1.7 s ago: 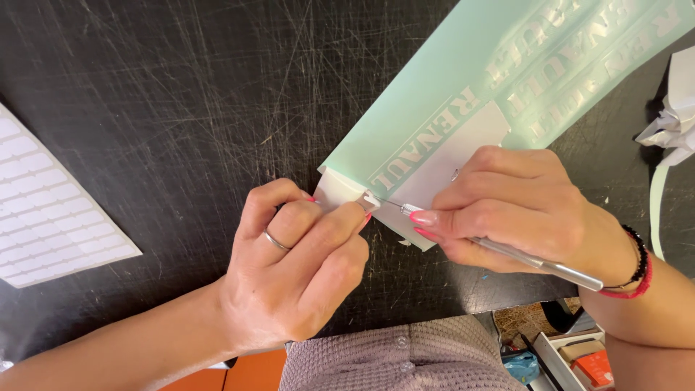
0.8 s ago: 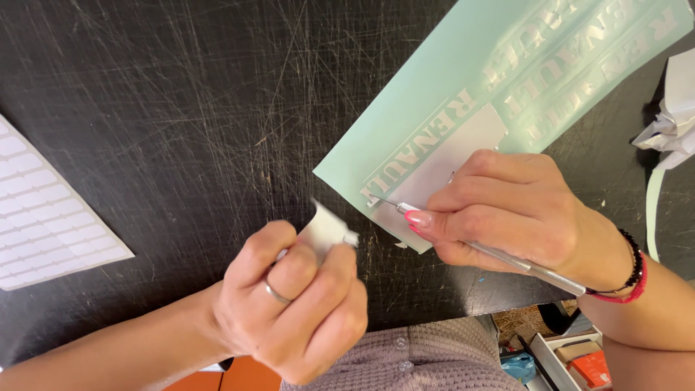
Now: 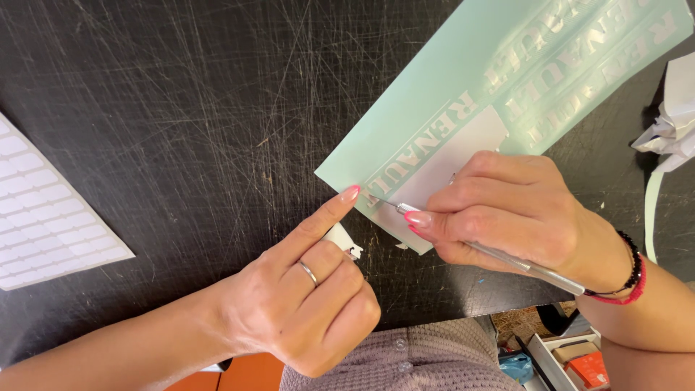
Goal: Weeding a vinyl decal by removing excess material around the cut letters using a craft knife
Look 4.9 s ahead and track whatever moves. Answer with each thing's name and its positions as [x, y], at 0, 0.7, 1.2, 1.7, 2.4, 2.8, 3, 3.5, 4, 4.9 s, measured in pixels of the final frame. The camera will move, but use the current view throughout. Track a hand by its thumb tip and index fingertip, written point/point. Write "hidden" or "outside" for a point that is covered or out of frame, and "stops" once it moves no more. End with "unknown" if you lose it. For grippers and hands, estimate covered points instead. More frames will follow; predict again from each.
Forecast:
silver craft knife: [479, 245] [492, 251] [658, 257] [641, 372] outside outside outside [543, 254] [588, 297] [492, 287]
mint green Renault decal sheet: [488, 91] [488, 91] [488, 91] [488, 91] [488, 91] [405, 89] [374, 104] [354, 139] [373, 165] [374, 169]
white excess vinyl piece with letter cutouts: [342, 240] [349, 229] [340, 227] [471, 276] outside outside [693, 106] stops
left hand: [356, 275]/[338, 307] [374, 268]/[357, 289] [332, 315]/[307, 324] outside [350, 268]/[335, 241] [395, 267]/[319, 242] [406, 276]/[334, 291] [356, 280]/[347, 262] [462, 289]/[451, 240] [451, 272]/[454, 227]
right hand: [417, 219]/[440, 227] [428, 229]/[439, 230] [584, 227]/[577, 210] [573, 349]/[579, 331] outside outside outside [508, 262]/[501, 175] [576, 271]/[538, 254] [468, 250]/[474, 249]

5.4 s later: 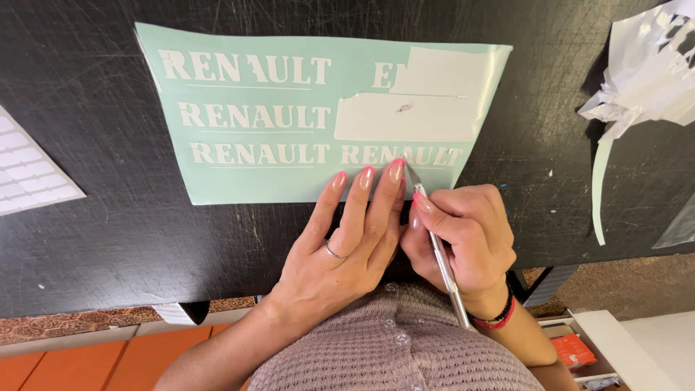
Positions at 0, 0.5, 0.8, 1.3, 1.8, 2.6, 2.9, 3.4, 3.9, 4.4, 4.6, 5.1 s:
silver craft knife: [438, 245] [448, 250] [440, 242] [442, 241] [446, 241] [566, 152] [551, 147] [559, 145] [556, 147] [501, 232] [503, 228] [476, 236]
mint green Renault decal sheet: [325, 117] [325, 117] [325, 117] [325, 117] [325, 117] [325, 117] [325, 117] [325, 117] [325, 117] [325, 117] [325, 117] [322, 96]
left hand: [394, 221]/[401, 179] [404, 227]/[403, 179] [395, 217]/[401, 178] [392, 212]/[400, 174] [395, 214]/[401, 176] [411, 220]/[401, 178] [409, 221]/[401, 180] [410, 218]/[402, 181] [407, 216]/[400, 178] [406, 220]/[399, 180] [408, 224]/[401, 179] [373, 213]/[373, 184]
right hand: [418, 203]/[422, 207] [431, 215]/[435, 216] [416, 202]/[423, 207] [420, 197]/[426, 202] [422, 202]/[430, 206] [517, 153]/[489, 157] [477, 143]/[462, 148] [479, 144]/[463, 152] [475, 146]/[456, 152] [454, 203]/[447, 179] [443, 200]/[454, 197] [422, 207]/[441, 207]

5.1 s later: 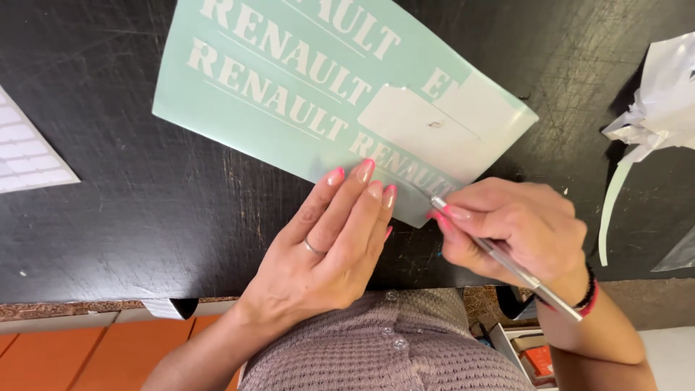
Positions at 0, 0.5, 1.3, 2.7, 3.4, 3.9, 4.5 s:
silver craft knife: [496, 253] [469, 253] [487, 257] [489, 246] stops
left hand: [390, 222]/[394, 192] [386, 205]/[390, 187] [375, 207]/[387, 189] [411, 228]/[398, 172] [406, 237]/[398, 178] [409, 228]/[397, 176] [409, 226]/[399, 176]
right hand: [439, 218]/[461, 220] [424, 210]/[438, 217] [439, 215]/[457, 220] [440, 199]/[459, 218] [437, 210]/[462, 220] [437, 206]/[461, 218] [442, 210]/[464, 219]

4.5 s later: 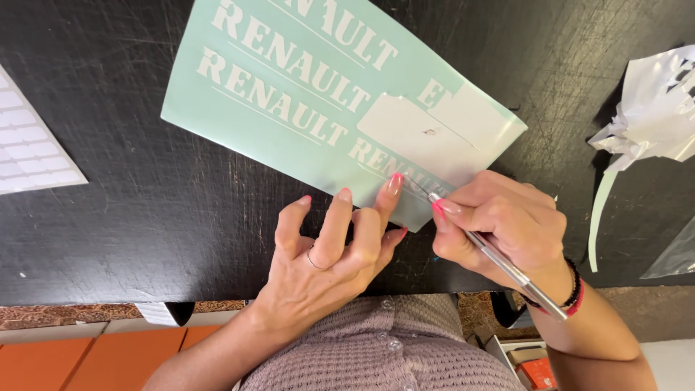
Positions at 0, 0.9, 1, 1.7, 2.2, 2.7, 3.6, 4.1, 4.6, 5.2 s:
silver craft knife: [485, 248] [480, 249] [482, 247] [481, 246] [484, 244] [481, 243] [483, 242] [478, 243] [494, 243] [523, 285]
left hand: [405, 229]/[395, 180] [404, 229]/[396, 181] [405, 229]/[394, 181] [405, 228]/[394, 180] [399, 230]/[397, 183] [405, 231]/[394, 178] [404, 230]/[395, 178] [404, 230]/[397, 178] [401, 232]/[393, 179] [384, 240]/[374, 245]
right hand: [436, 213]/[457, 222] [436, 206]/[450, 217] [436, 205]/[451, 216] [436, 205]/[451, 216] [441, 209]/[458, 218] [436, 208]/[452, 217] [436, 208]/[450, 215] [434, 203]/[447, 214] [447, 207]/[457, 213] [470, 282]/[472, 289]

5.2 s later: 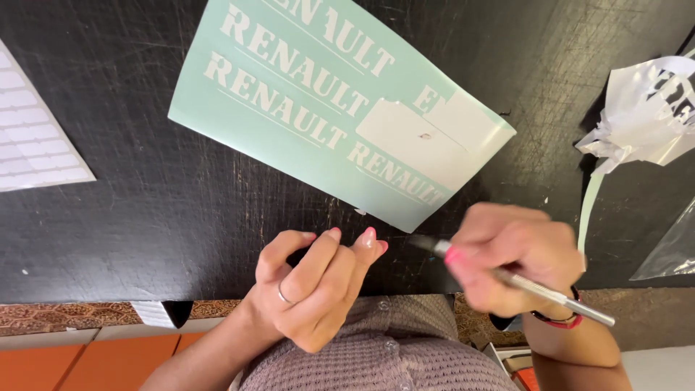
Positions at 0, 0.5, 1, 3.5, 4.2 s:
silver craft knife: [513, 279] [461, 272] [427, 250] [564, 291] [489, 274]
mint green Renault decal sheet: [345, 109] [342, 112] [346, 114] [340, 115] [340, 126]
left hand: [382, 237]/[372, 241] [389, 238]/[370, 200] [389, 236]/[370, 202] [403, 269]/[388, 211] [408, 274]/[395, 210]
right hand: [463, 277]/[465, 284] [423, 239]/[421, 226] [394, 219]/[402, 213] [562, 282]/[557, 242] [472, 257]/[474, 227]

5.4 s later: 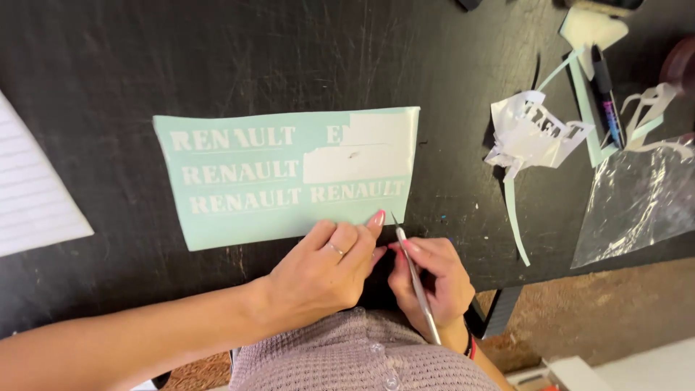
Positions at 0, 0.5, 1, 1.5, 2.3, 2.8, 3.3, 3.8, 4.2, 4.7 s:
silver craft knife: [415, 278] [406, 266] [405, 261] [409, 268] [416, 259] [414, 258] [416, 258] [425, 265] [422, 270] [418, 269]
left hand: [386, 245]/[383, 214] [374, 223]/[370, 221] [377, 221]/[390, 189] [378, 225]/[399, 201] [393, 234]/[383, 209] [392, 233]/[383, 209] [389, 233]/[381, 209] [377, 225]/[378, 230] [387, 244]/[376, 236] [381, 245]/[376, 236]
right hand: [400, 253]/[409, 246] [396, 253]/[402, 246] [394, 246]/[403, 243] [399, 253]/[402, 247] [404, 246]/[409, 238] [404, 246]/[408, 239] [403, 245]/[408, 239] [412, 248]/[411, 239] [416, 250]/[414, 246] [409, 254]/[411, 249]

